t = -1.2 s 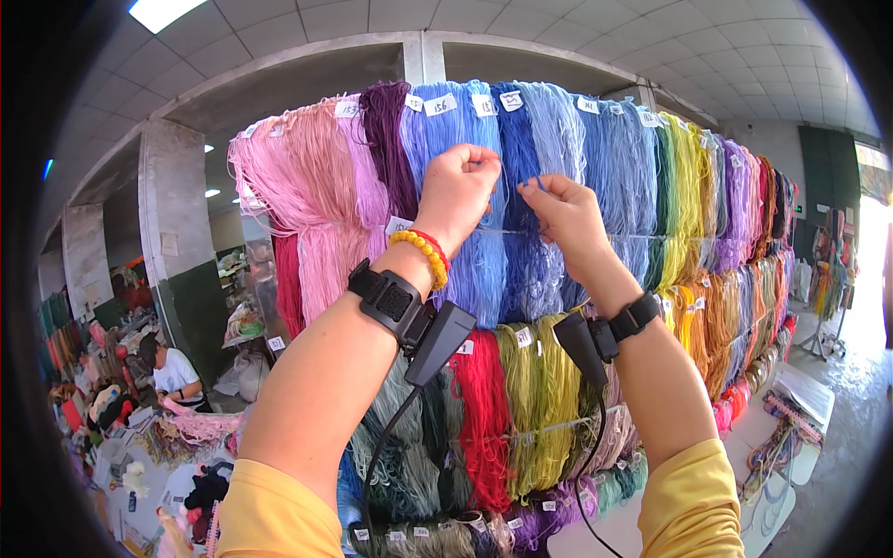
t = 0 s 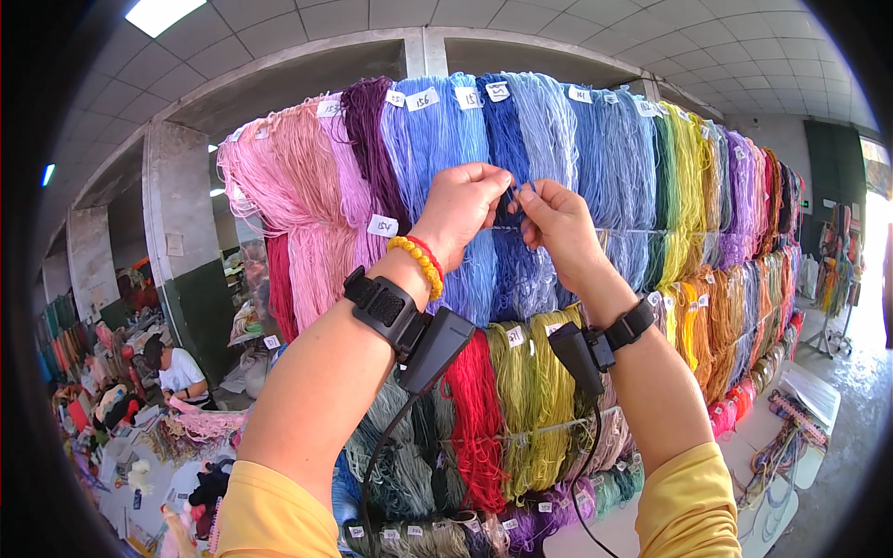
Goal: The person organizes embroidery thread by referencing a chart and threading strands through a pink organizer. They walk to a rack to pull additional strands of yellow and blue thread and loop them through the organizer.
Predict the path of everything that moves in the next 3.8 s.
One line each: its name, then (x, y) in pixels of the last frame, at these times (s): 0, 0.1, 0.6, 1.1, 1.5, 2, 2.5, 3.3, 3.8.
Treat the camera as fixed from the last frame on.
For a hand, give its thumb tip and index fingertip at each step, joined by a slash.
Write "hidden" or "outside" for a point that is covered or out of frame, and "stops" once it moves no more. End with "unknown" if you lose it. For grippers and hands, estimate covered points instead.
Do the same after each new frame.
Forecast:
dark blue thread strands: (513, 193) (513, 193) (506, 189) (510, 183) (518, 213) (538, 278) (590, 376) hidden hidden
left hand: (507, 175)/(513, 185) (505, 175)/(512, 183) (472, 185)/(469, 182) (505, 125)/(518, 85) (502, 113)/(514, 79) (502, 111)/(516, 79) (509, 107)/(529, 74) (690, 506)/(731, 469) unknown
right hand: (522, 188)/(515, 207) (523, 188)/(516, 207) (513, 185)/(510, 204) (511, 179)/(507, 212) (528, 227)/(525, 255) (557, 348)/(571, 369) outside unknown

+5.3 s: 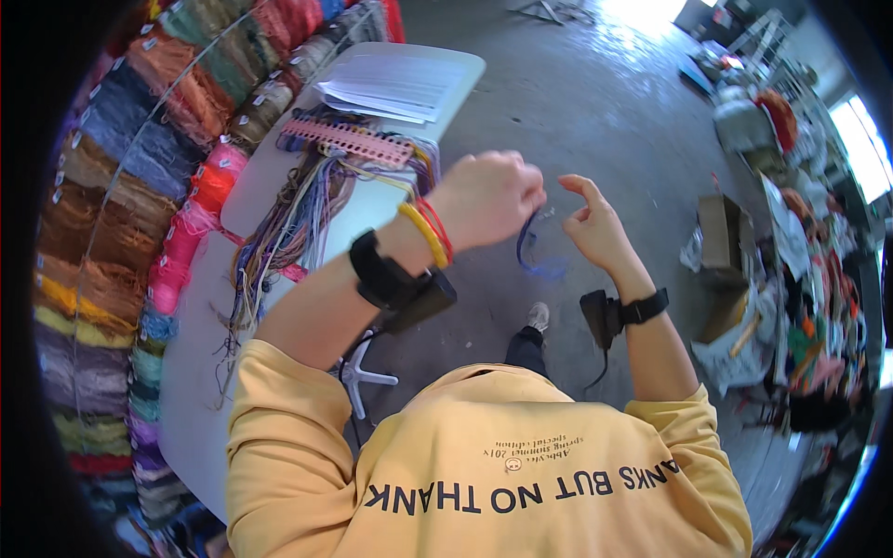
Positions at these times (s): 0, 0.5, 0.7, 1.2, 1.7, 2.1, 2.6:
dark blue thread strands: (526, 247) (497, 181) (485, 184) (450, 111) (438, 170) (358, 157) hidden
left hand: (536, 195)/(529, 187) (492, 165)/(483, 179) (480, 161)/(483, 182) (374, 165)/(374, 170) (353, 165)/(350, 173) (371, 156)/(354, 164) (369, 154)/(364, 153)
right hand: (574, 221)/(564, 185) (509, 168)/(493, 159) (488, 164)/(483, 165) (454, 31)/(453, 43) (377, 153)/(380, 161) (360, 145)/(360, 147) (370, 147)/(367, 139)

